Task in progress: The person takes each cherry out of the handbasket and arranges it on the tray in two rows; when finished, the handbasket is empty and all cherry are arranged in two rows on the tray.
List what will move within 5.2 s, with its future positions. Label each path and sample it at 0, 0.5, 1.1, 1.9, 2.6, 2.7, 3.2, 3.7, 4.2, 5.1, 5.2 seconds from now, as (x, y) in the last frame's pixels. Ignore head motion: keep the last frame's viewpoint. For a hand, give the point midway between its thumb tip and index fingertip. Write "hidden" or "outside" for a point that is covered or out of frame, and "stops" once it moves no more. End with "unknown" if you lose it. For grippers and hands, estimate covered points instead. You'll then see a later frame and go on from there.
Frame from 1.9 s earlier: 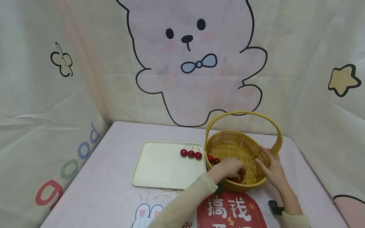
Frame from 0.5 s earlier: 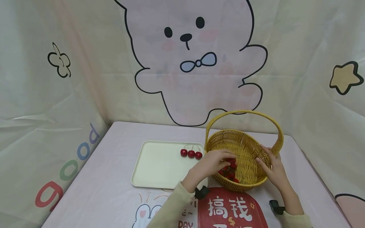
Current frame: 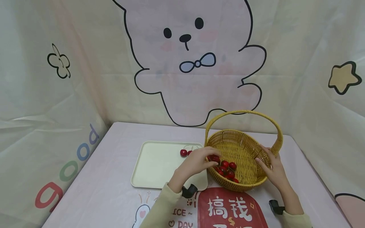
dark red cherry: (216, 158) (198, 151) (183, 146) (177, 150) (176, 151) stops
left hand: (223, 161) (204, 153) (187, 147) (180, 150) (180, 153) (180, 153) (179, 153) (181, 151) (187, 149) (213, 159) (218, 162)

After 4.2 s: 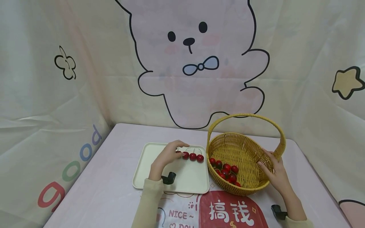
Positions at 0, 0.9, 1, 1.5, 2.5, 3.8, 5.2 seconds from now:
dark red cherry: (232, 179) (232, 179) (232, 179) (232, 179) (236, 179) (220, 165) (181, 148)
left hand: (189, 151) (215, 162) (220, 165) (239, 177) (244, 187) (231, 169) (184, 149)

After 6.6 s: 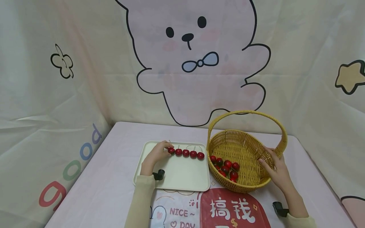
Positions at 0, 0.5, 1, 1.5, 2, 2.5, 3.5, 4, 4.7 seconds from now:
left hand: (174, 152) (174, 152) (174, 151) (176, 148) (187, 149) (211, 160) (242, 168) (243, 171) (244, 171)

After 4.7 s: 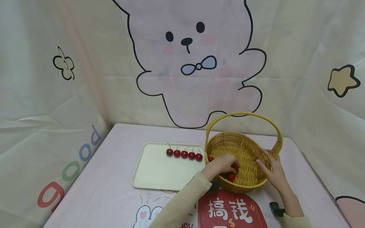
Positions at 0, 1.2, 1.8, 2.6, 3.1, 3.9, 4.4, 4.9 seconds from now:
dark red cherry: (234, 167) (217, 162) (200, 156) (174, 147) (164, 148) (163, 151) stops
left hand: (242, 171) (223, 165) (204, 158) (177, 149) (168, 149) stops

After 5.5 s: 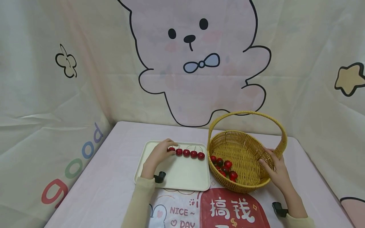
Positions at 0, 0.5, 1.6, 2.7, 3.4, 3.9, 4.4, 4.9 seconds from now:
dark red cherry: (227, 171) (227, 171) hidden (233, 173) (236, 174) (233, 169) (219, 162) (204, 156)
left hand: (179, 150) (192, 152) (236, 172) (239, 178) (243, 178) (239, 173) (224, 165) (208, 158)

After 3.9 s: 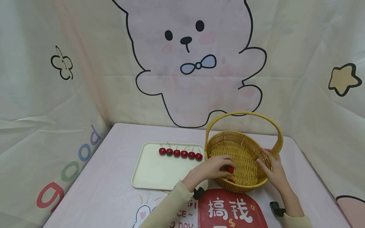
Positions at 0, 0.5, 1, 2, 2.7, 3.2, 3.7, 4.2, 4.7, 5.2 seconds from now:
dark red cherry: (230, 170) (217, 163) (201, 157) (169, 148) (157, 149) stops
left hand: (237, 173) (222, 165) (205, 158) (174, 149) (160, 149) stops

